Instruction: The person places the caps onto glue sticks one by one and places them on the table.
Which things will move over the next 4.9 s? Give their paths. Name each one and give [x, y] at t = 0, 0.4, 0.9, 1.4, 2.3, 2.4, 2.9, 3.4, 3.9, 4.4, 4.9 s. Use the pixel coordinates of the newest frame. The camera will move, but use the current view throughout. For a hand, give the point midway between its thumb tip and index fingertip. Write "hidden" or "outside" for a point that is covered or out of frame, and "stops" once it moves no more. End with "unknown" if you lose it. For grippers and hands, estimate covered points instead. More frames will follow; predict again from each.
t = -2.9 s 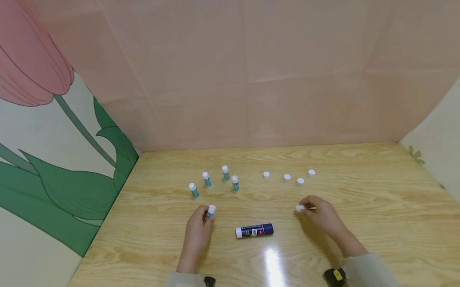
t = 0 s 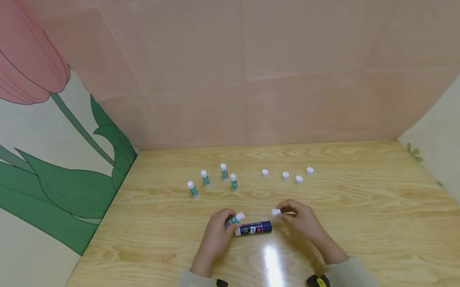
teal and white glue stick: [234, 221] [235, 222] [239, 223] [241, 224] [246, 226] [246, 226] stops
white glue stick cap: [276, 212] [274, 213] [271, 214] [267, 216] [264, 219] [264, 219] [263, 220] [262, 222] [261, 224] stops
left hand: [250, 219] [252, 221] [256, 222] [258, 223] [264, 225] [265, 225] [266, 225] [266, 226] [266, 229] stops
right hand: [289, 212] [287, 213] [283, 215] [279, 217] [276, 219] [276, 219] [276, 220] [274, 221] [273, 223] [271, 225] [270, 226]

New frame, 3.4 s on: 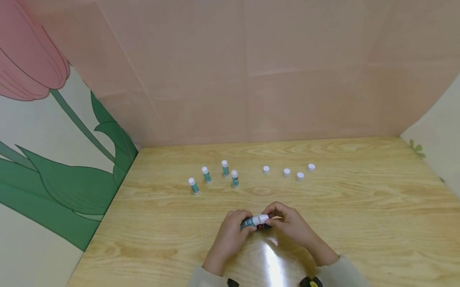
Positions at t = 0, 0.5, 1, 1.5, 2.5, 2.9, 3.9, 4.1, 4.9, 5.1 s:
teal and white glue stick: [248, 223] [248, 225] [249, 225] [249, 225] [251, 227] [252, 232] [254, 241] stops
white glue stick cap: [264, 218] [262, 220] [261, 223] [260, 223] [261, 224] [263, 230] [264, 239] stops
large dark blue glue stick: [257, 227] [257, 227] [257, 227] [257, 227] [257, 227] [257, 227] [257, 227] [257, 227] [255, 220] [254, 218]
left hand: [267, 223] [267, 225] [267, 226] [269, 227] [269, 228] [271, 234] [272, 243] stops
right hand: [275, 217] [274, 219] [272, 222] [272, 222] [272, 224] [274, 225] [287, 218] [291, 215] [302, 206] [304, 204]

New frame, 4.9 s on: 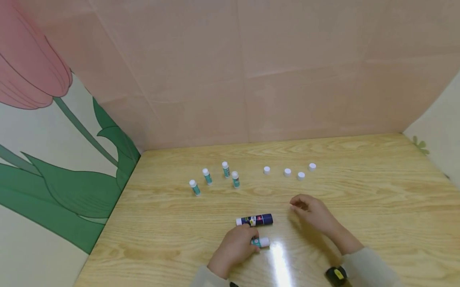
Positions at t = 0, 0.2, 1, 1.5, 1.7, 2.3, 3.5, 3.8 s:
left hand: [272, 246] [271, 246] [268, 242] [266, 239] [264, 236] [250, 227] [217, 204] [211, 200]
right hand: [303, 206] [305, 204] [310, 199] [313, 196] [314, 193] [315, 190] [315, 187] [315, 185]

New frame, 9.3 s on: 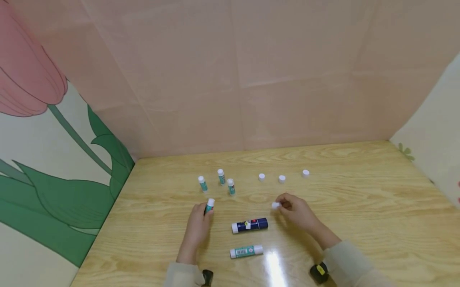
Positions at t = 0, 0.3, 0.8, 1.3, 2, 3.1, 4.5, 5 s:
teal and white glue stick: [208, 210] [213, 211] [222, 215] [228, 218] [234, 223] [238, 225] [241, 227] [240, 228]
white glue stick cap: [276, 206] [274, 206] [272, 208] [270, 210] [264, 214] [254, 221] [252, 224] [250, 225]
left hand: [224, 208] [229, 210] [237, 213] [243, 217] [251, 221] [255, 225] stops
right hand: [289, 206] [287, 206] [285, 208] [283, 210] [278, 215] [267, 220] [267, 224] [264, 225]

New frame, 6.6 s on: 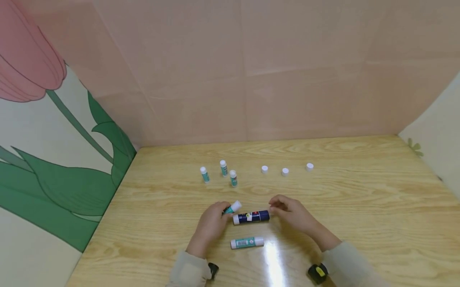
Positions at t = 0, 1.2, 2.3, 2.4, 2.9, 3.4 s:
teal and white glue stick: [229, 211] [225, 223] [219, 218] stops
white glue stick cap: [236, 206] [231, 212] [226, 209] stops
left hand: [245, 211] [240, 222] [235, 215] [234, 215] [231, 212] [224, 205]
right hand: [281, 207] [301, 198] [301, 196] stops

